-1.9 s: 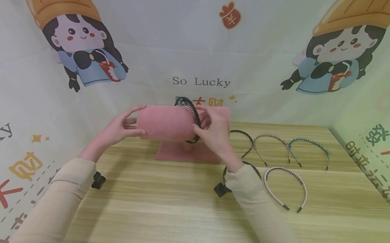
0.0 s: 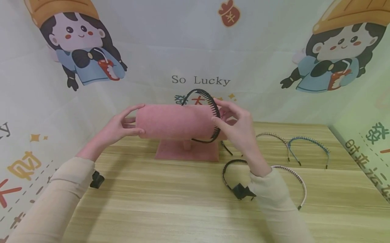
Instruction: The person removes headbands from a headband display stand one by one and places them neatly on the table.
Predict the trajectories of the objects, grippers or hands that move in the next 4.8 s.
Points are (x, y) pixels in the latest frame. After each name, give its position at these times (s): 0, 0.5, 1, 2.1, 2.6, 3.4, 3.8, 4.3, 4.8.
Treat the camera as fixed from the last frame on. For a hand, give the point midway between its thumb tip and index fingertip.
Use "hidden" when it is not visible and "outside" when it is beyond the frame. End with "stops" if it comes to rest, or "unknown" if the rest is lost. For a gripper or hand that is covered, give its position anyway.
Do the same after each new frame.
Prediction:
black toothed headband: (204, 115) (206, 114) (206, 114) (212, 113) (216, 113) (227, 116) (237, 121) (251, 133) (274, 147)
right hand: (207, 111) (210, 108) (211, 108) (218, 107) (221, 106) (234, 108) (243, 110) (252, 113) (267, 123)

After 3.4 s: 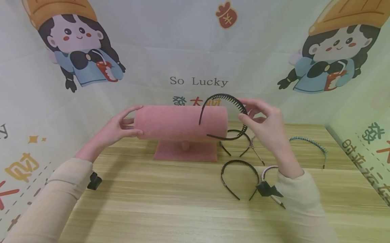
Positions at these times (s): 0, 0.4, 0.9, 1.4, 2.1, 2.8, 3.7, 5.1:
black toothed headband: (225, 117) (235, 122) (248, 133) (272, 147) (305, 152) (330, 174) (332, 189) (326, 189)
right hand: (231, 108) (240, 111) (249, 114) (265, 123) (293, 130) (313, 149) (311, 164) (305, 166)

